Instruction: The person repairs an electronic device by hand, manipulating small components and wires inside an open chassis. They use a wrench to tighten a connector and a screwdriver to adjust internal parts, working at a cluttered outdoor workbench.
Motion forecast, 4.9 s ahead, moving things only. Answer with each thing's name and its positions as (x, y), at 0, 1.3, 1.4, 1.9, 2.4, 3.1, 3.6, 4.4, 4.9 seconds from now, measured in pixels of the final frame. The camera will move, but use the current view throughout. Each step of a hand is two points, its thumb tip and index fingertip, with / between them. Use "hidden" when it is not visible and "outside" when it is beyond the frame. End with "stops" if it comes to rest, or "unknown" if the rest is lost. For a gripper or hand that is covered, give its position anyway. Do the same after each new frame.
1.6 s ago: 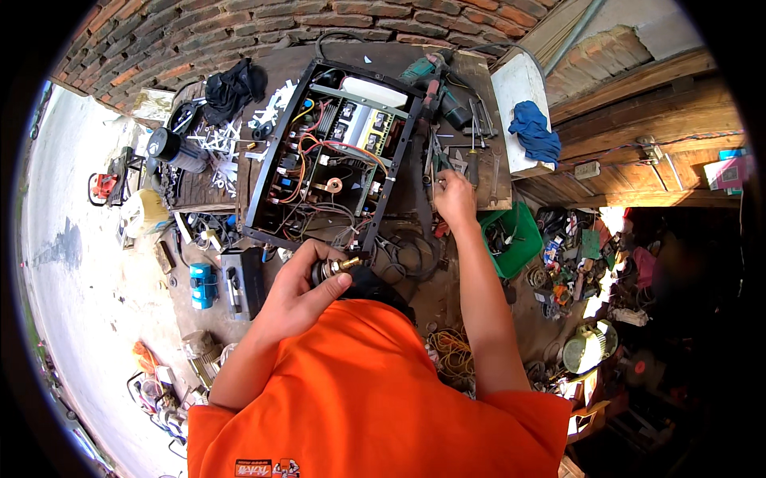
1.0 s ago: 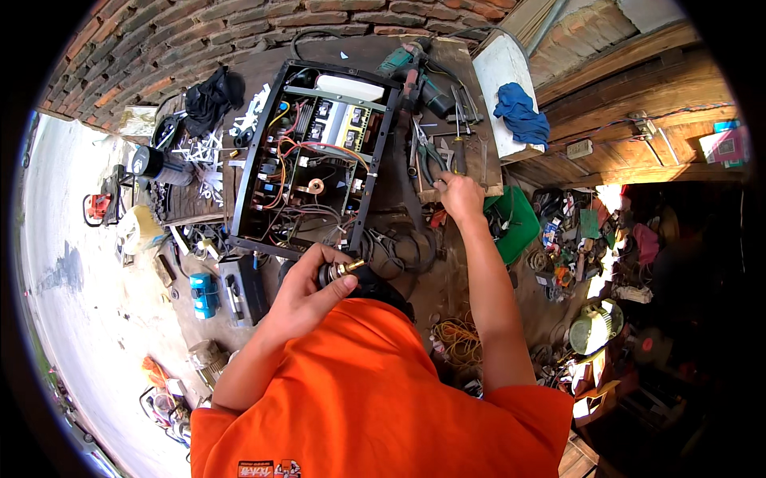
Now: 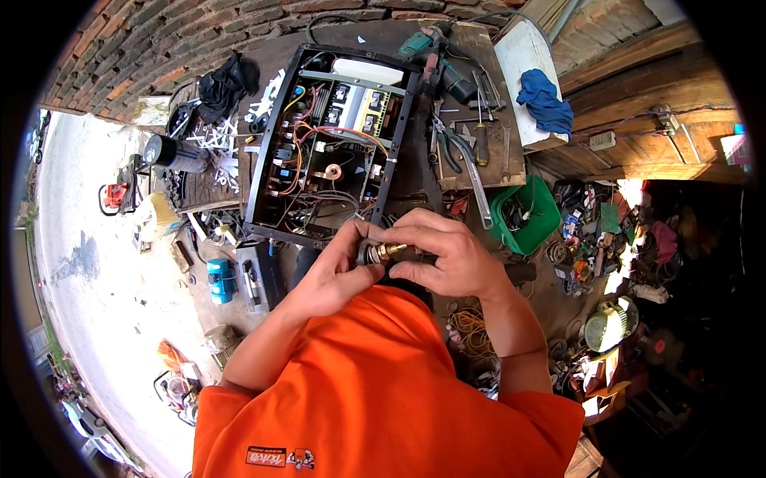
brass connector stem: (388, 251) (392, 245) (390, 244) (385, 246) (382, 250) (379, 246) (381, 248) (386, 246) (376, 238)
flat black insulating ring: (364, 252) (362, 246) (358, 245) (352, 246) (347, 249) (347, 247) (355, 252) hidden hidden
flat copper strip: hidden (384, 269) (380, 268) (367, 271) (359, 277) (359, 276) (374, 276) (393, 257) (458, 197)
left hand: (378, 266)/(381, 238) (370, 249)/(375, 244) (368, 247)/(373, 244) (361, 250)/(368, 247) (356, 251)/(363, 250) (359, 250)/(363, 247) (368, 263)/(367, 245) (372, 242)/(374, 259) (355, 237)/(361, 254)
right hand: (396, 271)/(387, 237) (393, 258)/(384, 231) (391, 259)/(384, 232) (386, 259)/(374, 228) (377, 265)/(368, 228) (373, 260)/(363, 229) (384, 257)/(378, 228) (400, 253)/(392, 228) (460, 192)/(459, 176)

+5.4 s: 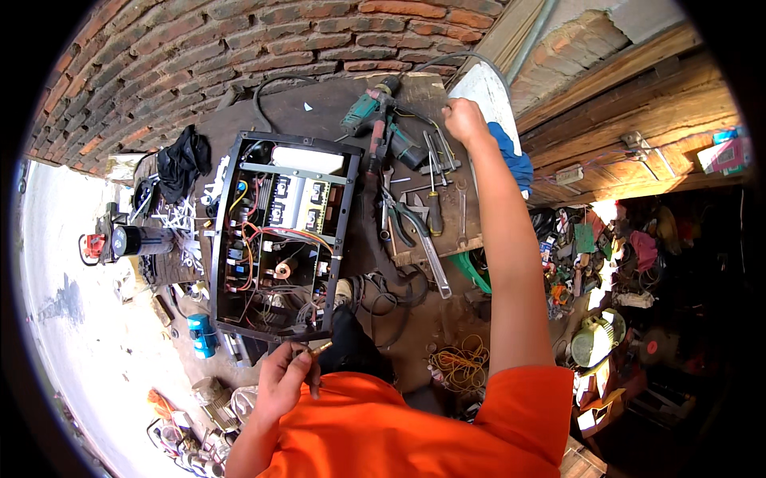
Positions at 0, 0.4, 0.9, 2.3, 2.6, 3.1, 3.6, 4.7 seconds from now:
brass connector stem: (318, 349) (307, 340) (326, 350) (329, 364) (324, 368) (324, 358) stops
flat copper strip: (438, 230) (459, 190) hidden (464, 227) stops
left hand: (304, 353)/(312, 358) (291, 344)/(302, 351) (311, 354)/(318, 359) (308, 375)/(306, 352) (303, 368)/(307, 352) (299, 361)/(306, 347) stops
right hand: (445, 109)/(450, 109) (463, 181)/(467, 182) (464, 222)/(466, 223) (330, 375)/(331, 357) (320, 377)/(321, 360) (325, 369)/(318, 344) (325, 371)/(315, 337) (324, 372)/(319, 344)

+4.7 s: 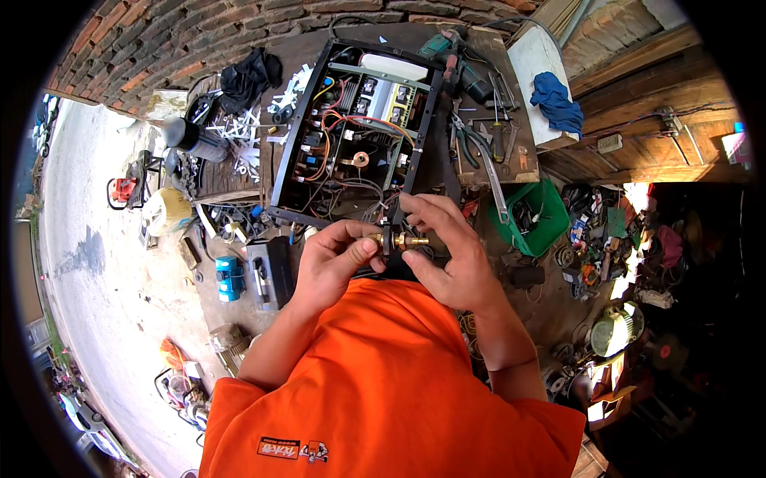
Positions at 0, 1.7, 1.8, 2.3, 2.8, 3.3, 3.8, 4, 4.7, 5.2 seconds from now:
brass connector stem: (401, 241) (395, 239) (395, 240) (399, 235) (402, 229) (381, 227) (375, 208) (365, 201) (333, 255) (333, 275)
flat black insulating ring: (387, 240) (383, 238) (384, 239) (386, 234) (386, 229) (364, 232) (364, 219) (354, 215) (337, 249) (336, 271)
black plastic socket bushing: (284, 115) (284, 115) (284, 115) (284, 115) (284, 115) (284, 115) (284, 115) (284, 115) (284, 115) (253, 172)
small metal nut: (399, 240) (395, 238) (396, 238) (402, 233) (434, 225) (520, 170) hidden hidden hidden hidden
left hand: (371, 240)/(381, 234) (369, 236)/(378, 241) (370, 235)/(379, 242) (373, 229)/(380, 238) (372, 223)/(380, 238) (351, 231)/(361, 236) (345, 222)/(352, 227) (337, 221)/(341, 226) (289, 128)/(280, 113) (264, 171)/(266, 161)
right hand: (402, 250)/(405, 211) (408, 247)/(408, 231) (410, 247)/(409, 230) (413, 242)/(415, 226) (437, 235)/(441, 216) (515, 171)/(522, 169) (466, 182)/(467, 170) (362, 234)/(364, 206) (346, 254)/(351, 239) (344, 278)/(348, 263)

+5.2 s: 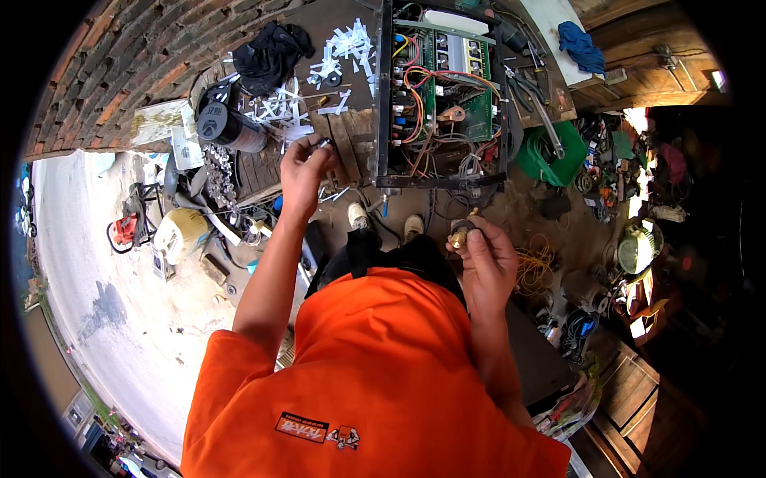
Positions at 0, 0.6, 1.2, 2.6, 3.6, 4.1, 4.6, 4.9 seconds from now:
brass connector stem: (461, 234) (489, 266) (490, 269) (463, 239) (430, 157) (426, 163) (424, 160) (426, 172)
flat black insulating ring: (463, 229) (488, 260) (489, 264) (464, 233) (427, 161) (420, 166) (423, 161) (427, 169)
black plastic socket bushing: (318, 149) (387, 216) (389, 194) (378, 197) hidden hidden hidden (378, 223)
left hand: (326, 147)/(321, 137) (370, 218)/(375, 214) (384, 190)/(384, 181) (380, 194)/(375, 193) (386, 231)/(374, 222) (390, 233)/(375, 225) (391, 227)/(377, 220) (392, 240)/(374, 234)
right hand: (476, 233)/(472, 218) (503, 259)/(494, 249) (503, 259)/(493, 251) (474, 233)/(465, 221) (435, 172)/(436, 152) (431, 180)/(430, 159) (433, 171)/(433, 155) (440, 179)/(435, 164)

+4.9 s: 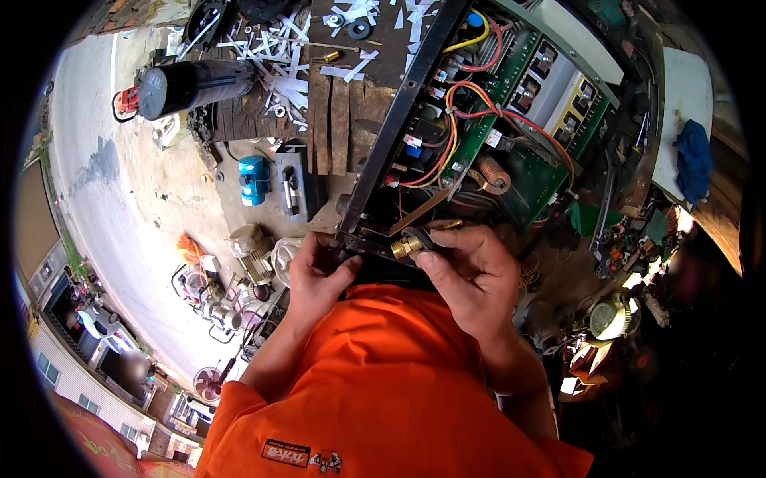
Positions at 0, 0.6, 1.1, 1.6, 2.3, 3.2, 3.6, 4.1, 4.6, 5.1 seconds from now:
brass connector stem: (414, 243) (363, 307) (336, 334) (309, 315) (337, 304) (325, 319) (328, 304) (325, 311) (326, 305) (329, 304)
flat black insulating ring: (419, 239) (369, 306) (337, 333) (344, 321) hidden hidden hidden (347, 340) (342, 334) (343, 334)
black plastic socket bushing: (340, 253) (333, 312) (303, 330) (278, 318) (296, 310) (323, 304) stops
left hand: (356, 260)/(340, 245) (359, 322)/(351, 301) (321, 340)/(326, 325) (289, 319)/(298, 314) (290, 318)/(307, 290) (308, 300)/(340, 310) (309, 294)/(340, 301) (310, 292)/(333, 309) (314, 293)/(334, 304) (316, 294)/(338, 303)
right hand: (426, 261)/(432, 238) (376, 323)/(376, 296) (335, 343)/(333, 319) (351, 330)/(344, 302) (337, 307)/(330, 307) (337, 322)/(323, 324) (329, 320)/(338, 313) (330, 327)/(340, 326) (328, 318)/(339, 319) (328, 319)/(341, 321)

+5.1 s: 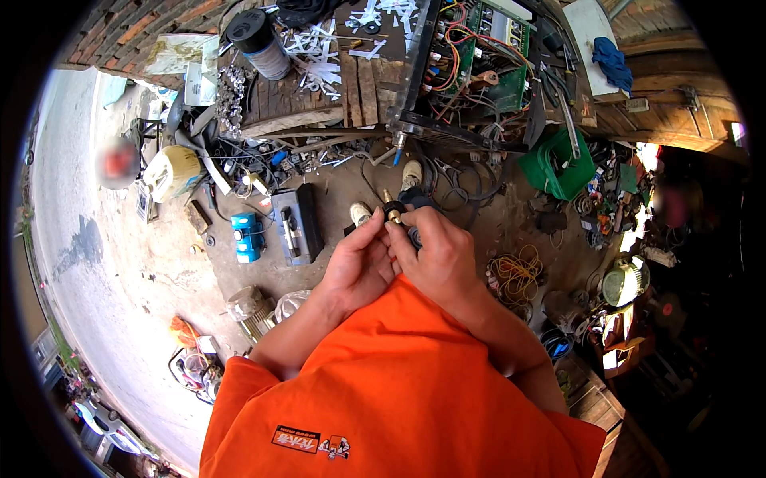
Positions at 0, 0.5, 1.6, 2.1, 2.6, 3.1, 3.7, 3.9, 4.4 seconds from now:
brass connector stem: (393, 212) (387, 187) hidden hidden hidden hidden hidden hidden hidden
flat black insulating ring: (414, 238) (440, 237) (467, 214) hidden hidden hidden hidden hidden (483, 194)
left hand: (376, 210)/(399, 215) (386, 205)/(392, 197) (373, 178)/(365, 159) (386, 170)/(361, 165) (389, 180)/(370, 174) (390, 190)/(373, 189) (383, 181)/(377, 179) (392, 174)/(385, 163) (392, 164)/(388, 151)
right hand: (396, 225)/(410, 221) (417, 232)/(425, 226) (457, 214)/(453, 212) (452, 210)/(441, 201) (456, 206)/(446, 198) (458, 208)/(448, 201) (455, 215)/(446, 208) (450, 219)/(443, 211) (484, 189)/(472, 183)

